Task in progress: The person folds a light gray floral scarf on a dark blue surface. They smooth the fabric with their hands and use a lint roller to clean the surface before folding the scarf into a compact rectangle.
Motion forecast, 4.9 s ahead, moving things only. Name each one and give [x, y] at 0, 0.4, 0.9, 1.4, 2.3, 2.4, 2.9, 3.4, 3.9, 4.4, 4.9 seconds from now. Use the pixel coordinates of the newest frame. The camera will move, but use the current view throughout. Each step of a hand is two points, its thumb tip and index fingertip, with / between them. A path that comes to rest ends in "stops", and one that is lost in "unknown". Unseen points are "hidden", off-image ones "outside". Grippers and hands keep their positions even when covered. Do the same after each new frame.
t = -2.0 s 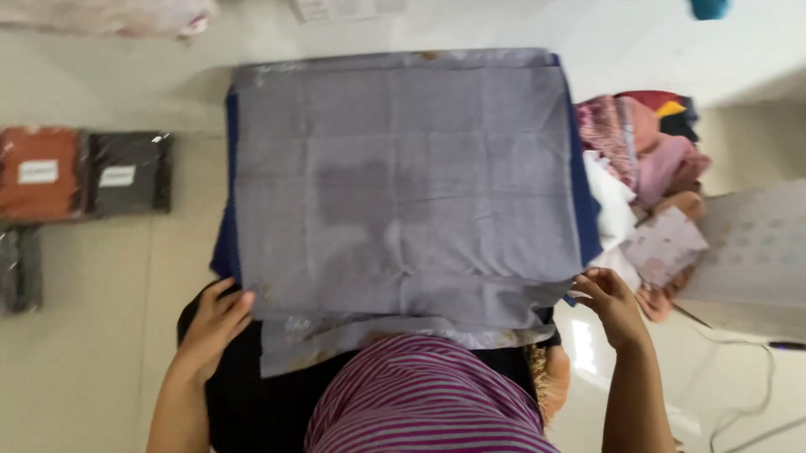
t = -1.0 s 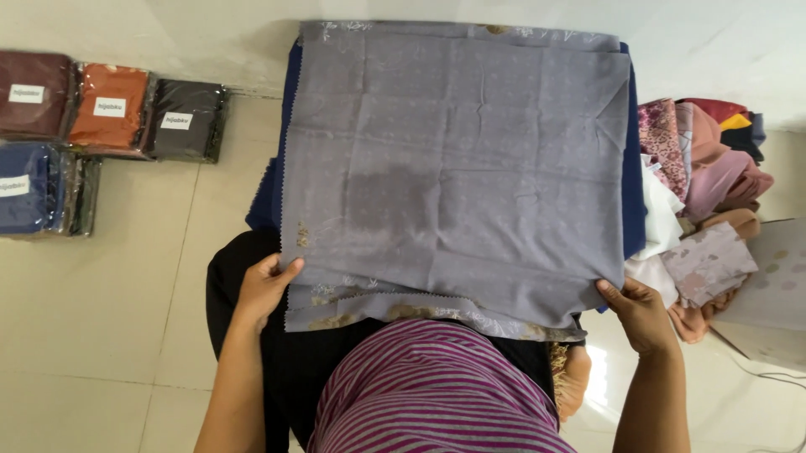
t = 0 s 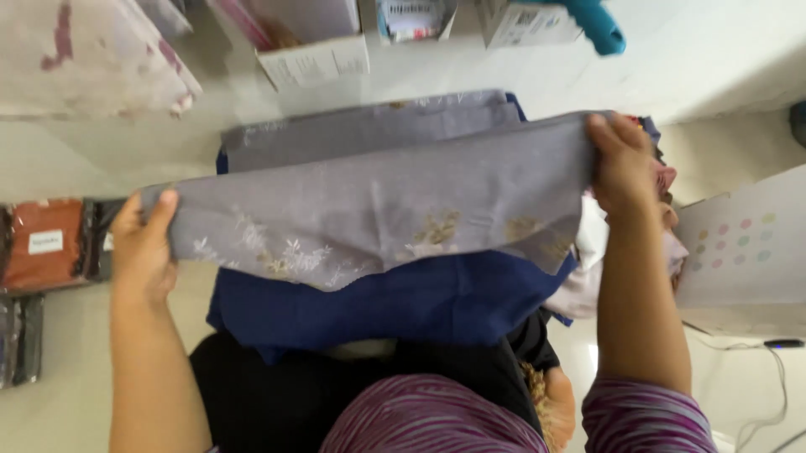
light gray floral scarf: [384, 195] [370, 186] [371, 178] [374, 183] [369, 184] [369, 184] [370, 185] [360, 189] [362, 197] [366, 192] [364, 173]
left hand: [169, 199]/[170, 192] [230, 159]/[228, 169] [234, 164]/[207, 159] [237, 211]/[242, 202] [241, 251]/[241, 222] [242, 253]/[241, 223] [332, 203]/[336, 177] [262, 221]/[236, 204] [298, 194]/[275, 170] [312, 233]/[294, 207] [218, 256]/[186, 243]
right hand: [597, 123]/[593, 118] [506, 110]/[511, 121] [505, 131]/[517, 127] [531, 209]/[522, 199] [529, 223]/[526, 210] [529, 226]/[528, 211] [385, 196]/[380, 171] [486, 183]/[498, 156] [446, 170]/[448, 141] [455, 206]/[464, 174] outside

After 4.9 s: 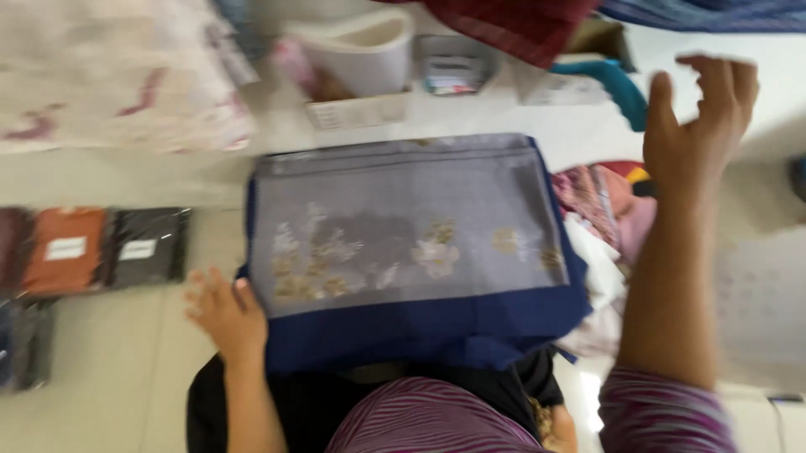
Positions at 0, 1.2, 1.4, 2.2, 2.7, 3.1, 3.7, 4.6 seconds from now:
teal-handled lint roller: [608, 81] [411, 235] [511, 234] [393, 265] [574, 245] [356, 216] [546, 189] [560, 182]
left hand: [245, 284]/[214, 269] [301, 242]/[292, 219] [302, 247]/[293, 222] [296, 244]/[287, 221] [303, 241]/[290, 217] [312, 217]/[302, 194] stops
right hand: [661, 79]/[676, 65] [425, 223]/[437, 229] [537, 225]/[550, 237] [403, 246]/[423, 255] [599, 233]/[612, 246] [372, 197]/[386, 200] [566, 174]/[581, 185] [595, 176]/[590, 178]

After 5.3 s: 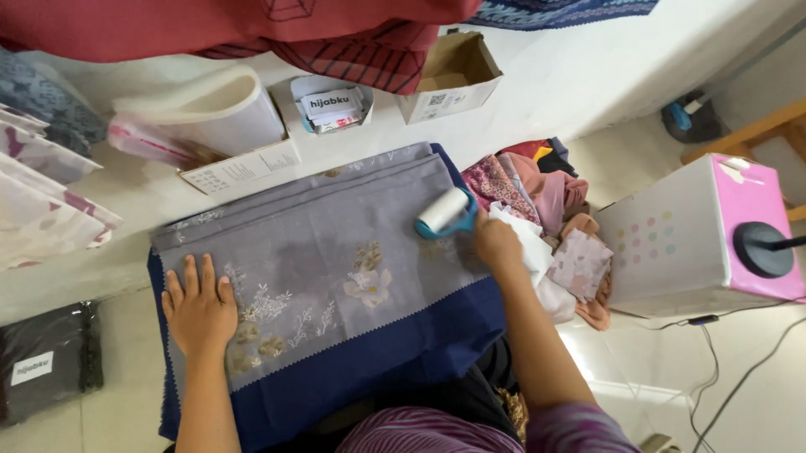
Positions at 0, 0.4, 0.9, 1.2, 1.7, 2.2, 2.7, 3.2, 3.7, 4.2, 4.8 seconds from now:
light gray floral scarf: [315, 264] [315, 264] [315, 264] [315, 264] [315, 264] [315, 264] [313, 255] [309, 247] [311, 240] [307, 232] [308, 232]
teal-handled lint roller: [456, 218] [459, 218] [529, 269] [531, 111] [470, 83] [463, 87] stops
left hand: [224, 280]/[206, 259] [227, 282]/[209, 262] [224, 283]/[206, 260] [226, 279]/[207, 256] [225, 283]/[205, 259] [218, 286]/[213, 267] [255, 360]/[249, 339] [260, 373]/[240, 343] [177, 348]/[172, 341] [148, 314]/[156, 313] [171, 305]/[163, 307]
right hand: [472, 200]/[481, 227] [485, 227]/[487, 219] [563, 269]/[573, 295] [554, 121]/[542, 139] [473, 84]/[485, 110] [516, 258]/[499, 247] [479, 265]/[472, 264] [458, 202]/[456, 200] stops

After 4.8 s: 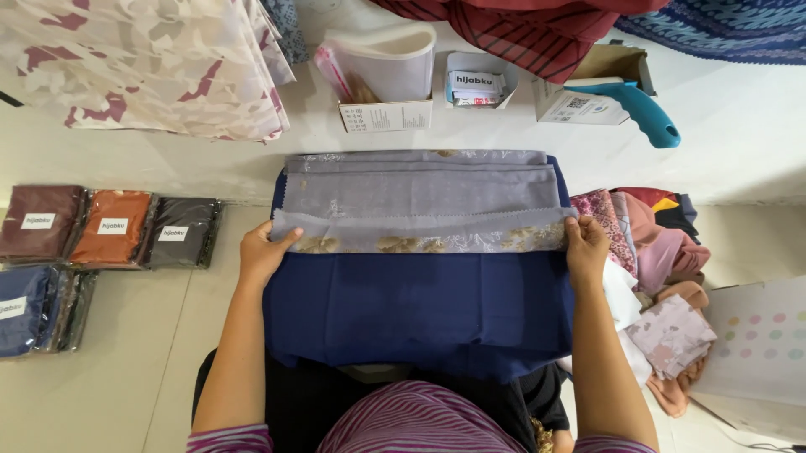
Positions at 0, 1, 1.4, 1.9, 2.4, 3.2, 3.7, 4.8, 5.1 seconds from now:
light gray floral scarf: [422, 203] [422, 301] [415, 275] [422, 273] [418, 274] [412, 279] [412, 259] [414, 303] [414, 304]
left hand: [296, 228]/[288, 228] [680, 347]/[666, 328] [294, 241]/[275, 241] [303, 263]/[291, 256] [277, 287]/[274, 275] [235, 271]/[231, 259] [299, 233]/[284, 229] [281, 300]/[271, 295] [288, 280]/[280, 272]
right hand: [572, 218]/[570, 218] [730, 314]/[752, 298] [555, 232]/[560, 234] [547, 259]/[552, 257] [588, 280]/[585, 281] [630, 278]/[631, 266] [537, 232]/[542, 228] [571, 317]/[570, 313] [556, 284]/[559, 277]

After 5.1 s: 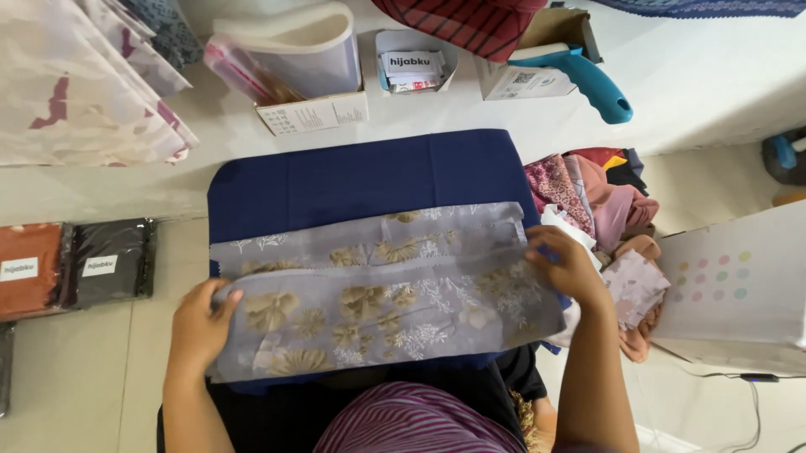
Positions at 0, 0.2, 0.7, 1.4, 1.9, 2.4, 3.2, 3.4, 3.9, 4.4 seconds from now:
light gray floral scarf: [384, 296] [379, 291] [378, 278] [380, 270] [382, 268] [382, 268] [379, 266] [378, 268] [390, 266] [391, 266]
left hand: [241, 296]/[231, 288] [255, 271]/[244, 261] [241, 263]/[236, 261] [230, 268]/[227, 268] [224, 227]/[224, 231] [215, 229]/[223, 242] [209, 218]/[213, 227] [206, 224]/[209, 231] [240, 231]/[242, 237] [238, 228]/[230, 227]
right hand: [524, 259]/[525, 251] [504, 238]/[502, 229] [513, 220]/[514, 214] [525, 200]/[525, 199] [525, 197]/[526, 196] [520, 193]/[523, 193] [532, 194]/[537, 196] [527, 195]/[540, 187] [528, 194]/[531, 187] [525, 196]/[526, 190]

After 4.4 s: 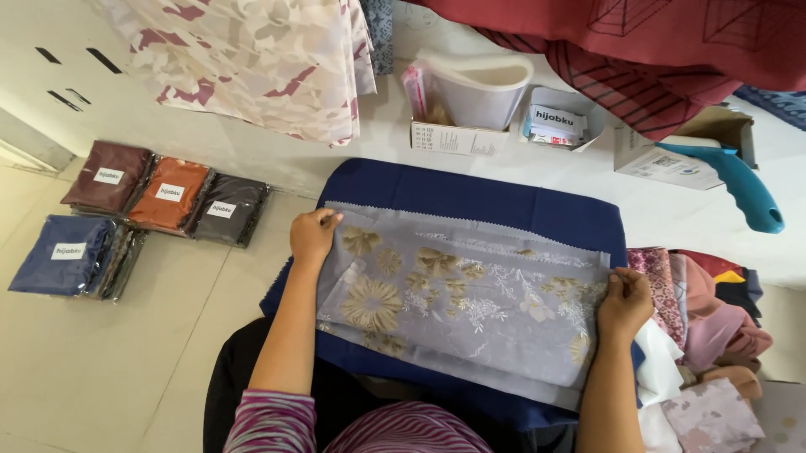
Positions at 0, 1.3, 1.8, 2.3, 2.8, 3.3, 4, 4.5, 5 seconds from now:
light gray floral scarf: [458, 298] [456, 305] [443, 303] [447, 305] [451, 306] [453, 306] [448, 307] [461, 314] [461, 314]
left hand: [339, 218]/[332, 215] [331, 215]/[324, 213] [322, 219]/[318, 215] [324, 217]/[319, 215] [326, 215]/[321, 214] [326, 215]/[321, 214] [325, 213]/[318, 213] [327, 224]/[326, 221] [326, 221]/[317, 209]
right hand: [613, 278]/[618, 272] [612, 270]/[622, 265] [596, 278]/[596, 272] [585, 275]/[589, 268] [591, 281]/[598, 274] [588, 275]/[588, 252] [584, 278]/[586, 259] [604, 273]/[603, 261] [599, 270]/[597, 258]

